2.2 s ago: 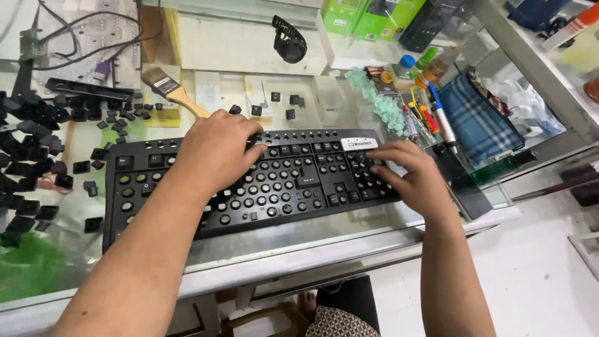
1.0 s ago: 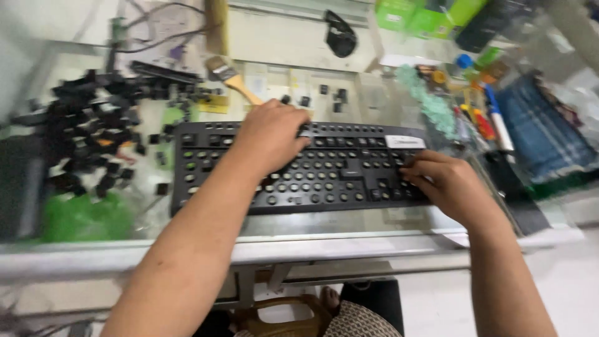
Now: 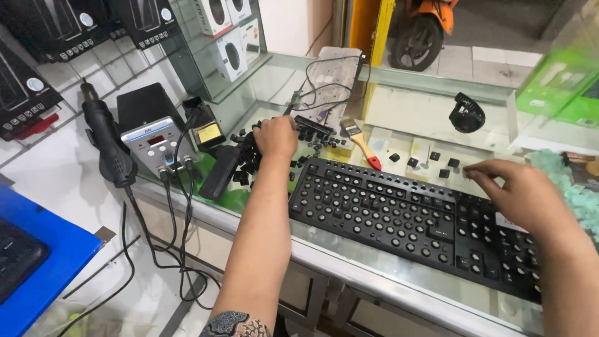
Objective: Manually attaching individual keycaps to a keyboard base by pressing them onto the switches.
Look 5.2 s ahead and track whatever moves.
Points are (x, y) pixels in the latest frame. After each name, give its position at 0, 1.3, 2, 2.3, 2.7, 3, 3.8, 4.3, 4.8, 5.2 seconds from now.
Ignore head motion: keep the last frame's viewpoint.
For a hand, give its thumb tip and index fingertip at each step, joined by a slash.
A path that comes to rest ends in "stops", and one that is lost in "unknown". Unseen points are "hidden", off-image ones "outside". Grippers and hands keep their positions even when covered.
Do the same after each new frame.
black keycap: hidden (424, 175) (367, 157) (317, 171) (327, 178) (334, 184) (354, 186) stops
left hand: (289, 132)/(296, 129) (420, 186)/(431, 162) (365, 164)/(378, 152) (317, 176)/(321, 166) (323, 184)/(329, 174) (331, 189)/(338, 180) (352, 191)/(358, 184) (357, 190)/(358, 185) stops
right hand: (471, 175)/(466, 174) (431, 184)/(445, 157) (419, 200)/(420, 168) (420, 213)/(420, 184) stops

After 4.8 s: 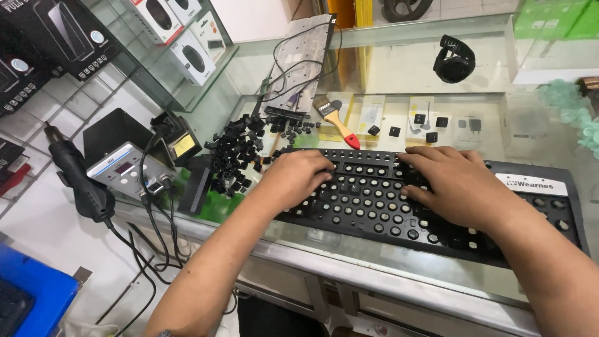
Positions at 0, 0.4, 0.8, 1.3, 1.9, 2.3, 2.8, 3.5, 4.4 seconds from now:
black keycap: hidden hidden hidden hidden hidden hidden hidden (255, 113) (492, 120)
left hand: (330, 177)/(332, 168) (331, 175)/(333, 169) (332, 174)/(333, 170) (332, 178)/(335, 171) (314, 175)/(327, 159) (309, 190)/(329, 177) (227, 123)/(239, 118) (250, 116)/(254, 112) (351, 130)/(352, 126)
right hand: (405, 190)/(399, 156) (404, 190)/(398, 156) (405, 190)/(399, 157) (405, 190)/(399, 157) (402, 192)/(396, 158) (405, 194)/(398, 160) (404, 191)/(396, 155) (409, 183)/(398, 152) (494, 129)/(498, 114)

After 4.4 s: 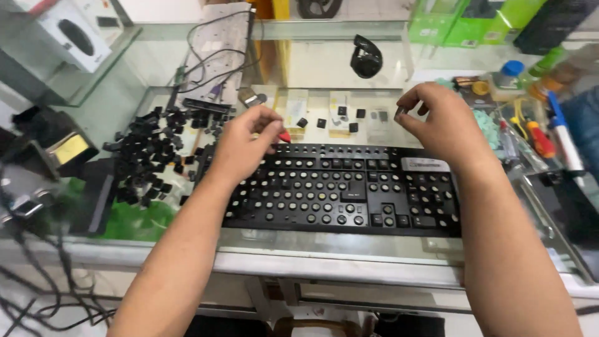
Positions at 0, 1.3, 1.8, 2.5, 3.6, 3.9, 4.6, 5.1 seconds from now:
black keycap: (400, 112) (395, 125) stops
black keycap: hidden hidden (308, 152) (349, 163) (348, 172) stops
left hand: (279, 125)/(280, 120) (175, 116)/(176, 116) (296, 146)/(301, 135) (322, 134)/(320, 125) (305, 144)/(310, 139) (306, 145)/(309, 140) (307, 147)/(309, 142) (298, 136)/(302, 139)
right hand: (401, 120)/(404, 107) (394, 110)/(407, 104) (319, 169)/(313, 148) (353, 162)/(346, 153) (350, 172)/(339, 167) (349, 177)/(344, 167) (349, 176)/(348, 173) (352, 179)/(343, 172)

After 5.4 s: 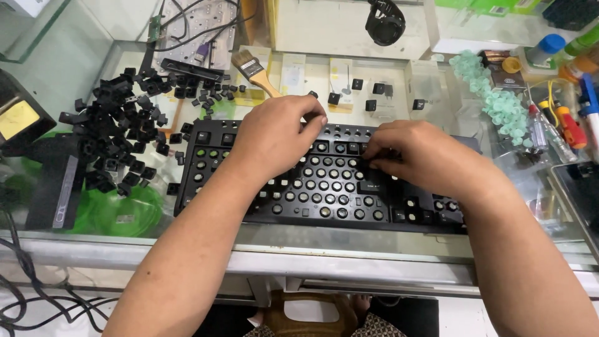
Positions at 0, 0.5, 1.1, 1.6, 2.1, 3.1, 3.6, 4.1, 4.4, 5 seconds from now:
black keycap: hidden hidden hidden hidden hidden hidden (297, 145) (375, 118) (396, 112) (390, 104)
left hand: (322, 118)/(321, 124) (320, 123)/(324, 118) (320, 121)/(324, 118) (320, 124)/(324, 120) (313, 108)/(315, 105) (159, 88)/(151, 81) (287, 152)/(299, 125) (328, 144)/(323, 100) (210, 98)/(213, 82) (167, 124)/(162, 118)
right hand: (374, 168)/(366, 161) (374, 166)/(373, 167) (374, 159)/(370, 149) (372, 165)/(372, 160) (373, 159)/(367, 154) (391, 122)/(385, 109) (348, 175)/(338, 141) (376, 129)/(374, 118) (401, 120)/(398, 113) (400, 99)/(405, 89)

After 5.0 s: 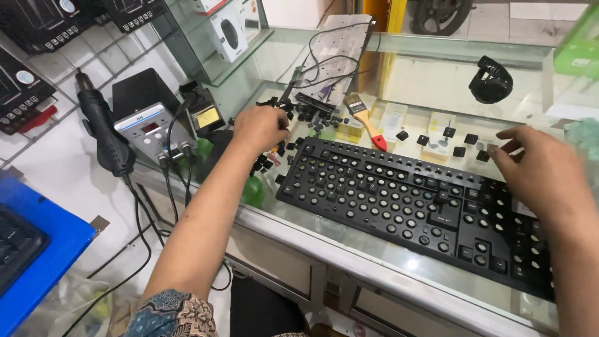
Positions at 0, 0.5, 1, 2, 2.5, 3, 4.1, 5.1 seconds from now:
black keycap: hidden (287, 125) (345, 127) (514, 132) (545, 160) (530, 163) (540, 158) (540, 158)
black keycap: hidden hidden hidden hidden hidden hidden (412, 170) (334, 145)
left hand: (288, 136)/(285, 132) (283, 134)/(295, 128) (372, 165)/(387, 151) (406, 143)/(412, 112) (399, 148)/(410, 132) (286, 101)/(289, 90) (396, 173)/(402, 159) (333, 152)/(336, 143)
right hand: (492, 150)/(501, 143) (485, 153)/(496, 148) (416, 183)/(405, 163) (520, 144)/(521, 123) (550, 163)/(547, 154) (532, 163)/(536, 159) (421, 185)/(415, 162) (444, 171)/(443, 154)

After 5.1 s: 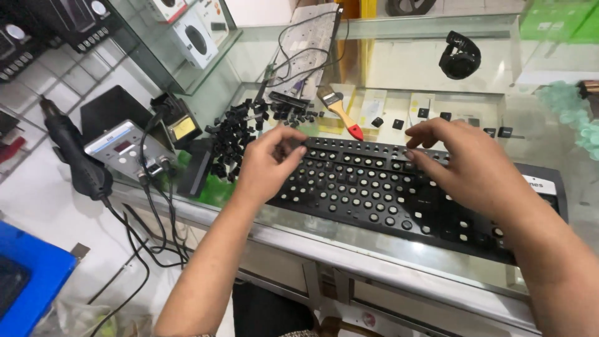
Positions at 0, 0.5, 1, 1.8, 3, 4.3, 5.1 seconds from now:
black keycap: (296, 145) (346, 131) (370, 110) stops
black keycap: hidden hidden hidden hidden (382, 152) (286, 190) (285, 190)
left hand: (302, 151)/(304, 141) (346, 140)/(353, 131) (372, 106)/(379, 107) (260, 125)/(259, 119) (378, 163)/(378, 139) (289, 197)/(288, 191) (286, 196)/(289, 192)
right hand: (413, 156)/(410, 138) (430, 134)/(432, 120) (437, 135)/(439, 114) (435, 137)/(435, 121) (394, 156)/(383, 142) (399, 188)/(399, 152) (397, 191)/(396, 155)

